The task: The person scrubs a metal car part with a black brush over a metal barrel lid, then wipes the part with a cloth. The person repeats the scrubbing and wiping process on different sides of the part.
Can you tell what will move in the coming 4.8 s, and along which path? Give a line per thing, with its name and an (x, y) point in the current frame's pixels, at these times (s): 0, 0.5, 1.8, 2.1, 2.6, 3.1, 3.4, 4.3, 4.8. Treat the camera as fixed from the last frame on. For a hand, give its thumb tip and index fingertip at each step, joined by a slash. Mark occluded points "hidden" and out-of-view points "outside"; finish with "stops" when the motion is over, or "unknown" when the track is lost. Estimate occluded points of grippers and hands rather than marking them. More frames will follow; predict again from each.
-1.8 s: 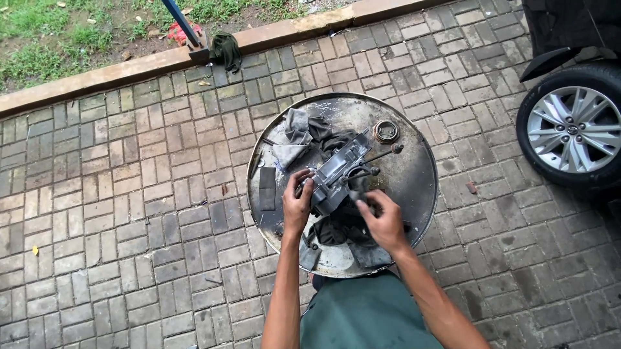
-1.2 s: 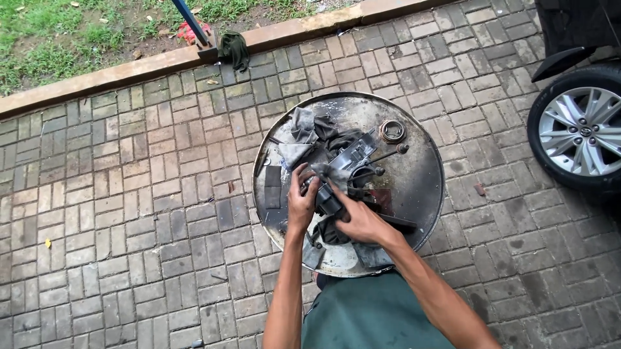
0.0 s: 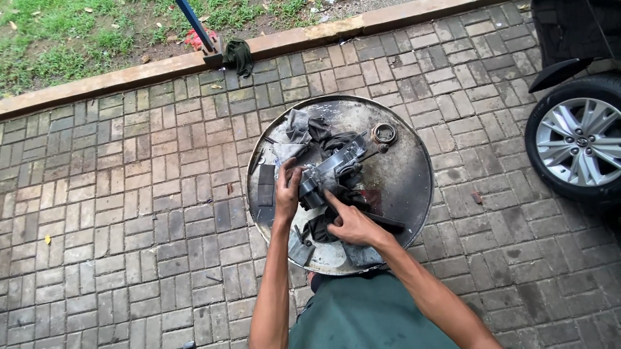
long flat black brush: (382, 222) (382, 222) (382, 222) (382, 222) (382, 222) (382, 222) (382, 222) (363, 215) (361, 213)
dark grey wiping cloth: (330, 182) (329, 178) (331, 220) (336, 208) (314, 176) (316, 174) (334, 229) (336, 240) (336, 240)
left hand: (298, 169)/(296, 158) (298, 170)/(296, 160) (296, 170)/(296, 161) (296, 170)/(297, 160) (294, 171)/(291, 158) (295, 170)/(285, 156) (292, 171)/(285, 158) (316, 188)/(297, 164) (317, 184)/(302, 165)
right hand: (331, 228)/(325, 194) (320, 209)/(317, 180) (336, 239)/(332, 235) (343, 200)/(341, 198) (314, 186)/(310, 173) (319, 194)/(315, 177) (347, 232)/(342, 228) (382, 232)/(378, 214) (380, 225)/(381, 215)

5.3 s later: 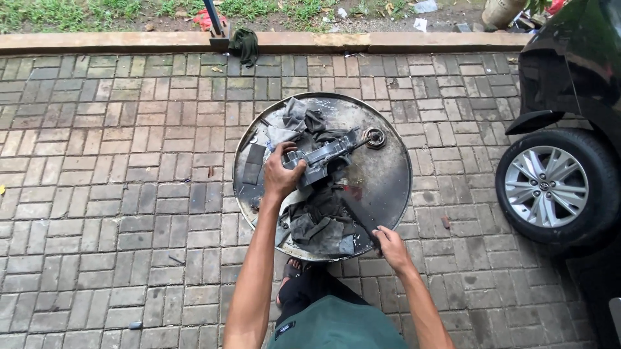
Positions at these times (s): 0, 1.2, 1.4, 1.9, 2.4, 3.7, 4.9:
grey metal car part with two long bolts: (321, 158) (320, 142) (322, 141) (315, 138) (317, 143) (323, 143) (323, 141)
long flat black brush: (361, 217) (336, 184) (337, 178) (340, 182) (345, 191) (156, 210) (331, 174)
left hand: (306, 163)/(297, 146) (306, 159)/(305, 148) (307, 164)/(310, 149) (309, 166)/(306, 157) (307, 166)/(312, 151) (303, 164)/(311, 156) (309, 162)/(305, 161)
right hand: (374, 230)/(368, 233) (335, 194)/(326, 200) (337, 192)/(324, 203) (338, 189)/(326, 206) (335, 199)/(325, 211) (178, 224)/(188, 219) (334, 184)/(319, 199)

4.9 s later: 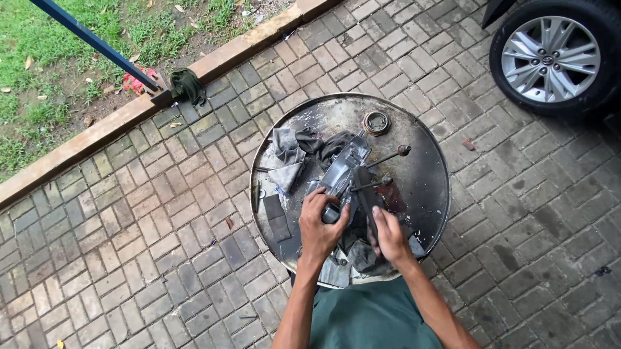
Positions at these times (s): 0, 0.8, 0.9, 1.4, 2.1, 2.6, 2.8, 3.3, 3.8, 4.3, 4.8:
long flat black brush: (367, 197) (364, 189) (372, 211) (362, 183) (372, 209) (369, 206) (361, 173) (367, 193) (372, 204) (373, 207) (371, 199)
right hand: (376, 207)/(368, 228) (375, 202)/(368, 226) (382, 221)/(376, 246) (373, 196)/(369, 224) (380, 215)/(371, 239) (377, 212)/(366, 236) (370, 186)/(361, 207) (377, 204)/(370, 228) (381, 210)/(375, 233) (382, 215)/(379, 243) (380, 206)/(378, 236)

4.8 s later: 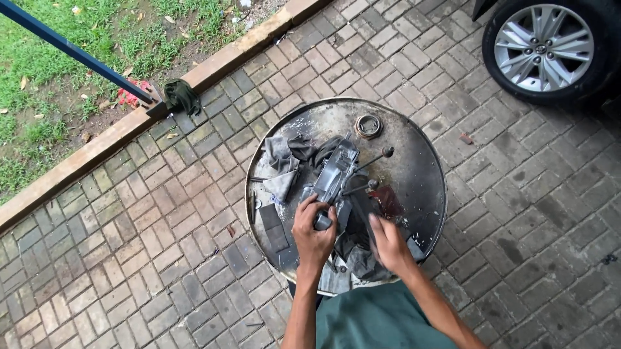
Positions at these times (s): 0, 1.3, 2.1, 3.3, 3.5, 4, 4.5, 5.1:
long flat black brush: (363, 209) (367, 217) (348, 182) (342, 172) (354, 188) (344, 174) (339, 169) (342, 167)
right hand: (372, 216)/(372, 247) (377, 223)/(376, 249) (358, 192)/(360, 221) (357, 183)/(361, 215) (365, 200)/(370, 236) (357, 186)/(360, 218) (353, 179)/(357, 207) (355, 184)/(356, 203)

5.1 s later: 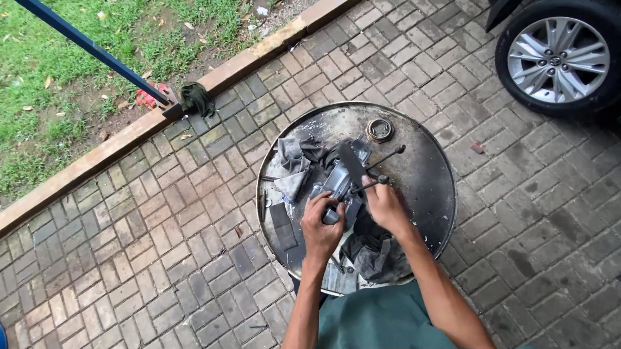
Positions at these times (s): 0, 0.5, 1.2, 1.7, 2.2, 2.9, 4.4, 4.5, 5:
long flat black brush: (353, 167) (370, 196) (349, 167) (360, 183) (370, 193) (355, 174) (372, 194) (366, 181) (374, 184)
right hand: (366, 183)/(365, 203) (381, 199)/(382, 225) (361, 181)/(362, 198) (373, 193)/(376, 212) (385, 200)/(382, 223) (370, 179)/(371, 202) (384, 198)/(388, 224) (380, 191)/(385, 217) (388, 189)/(394, 214)

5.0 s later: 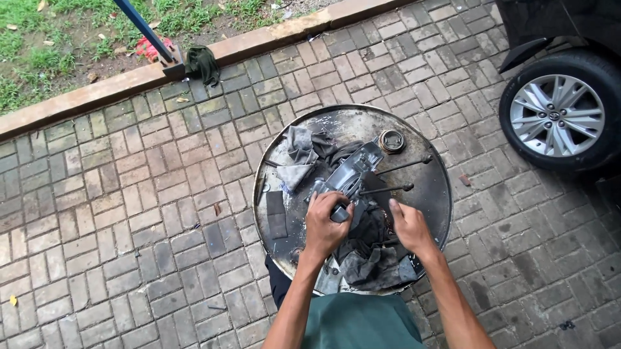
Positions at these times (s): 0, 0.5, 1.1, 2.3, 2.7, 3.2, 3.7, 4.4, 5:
long flat black brush: (380, 193) (382, 194) (375, 186) (364, 166) (400, 198) (392, 195) (372, 171) (372, 184) (375, 189)
right hand: (394, 200)/(393, 226) (394, 200)/(401, 227) (389, 196)/(397, 222) (377, 175)/(380, 198) (412, 204)/(410, 231) (394, 213)/(405, 187) (381, 200)/(378, 171) (380, 210)/(377, 183) (382, 216)/(380, 187)

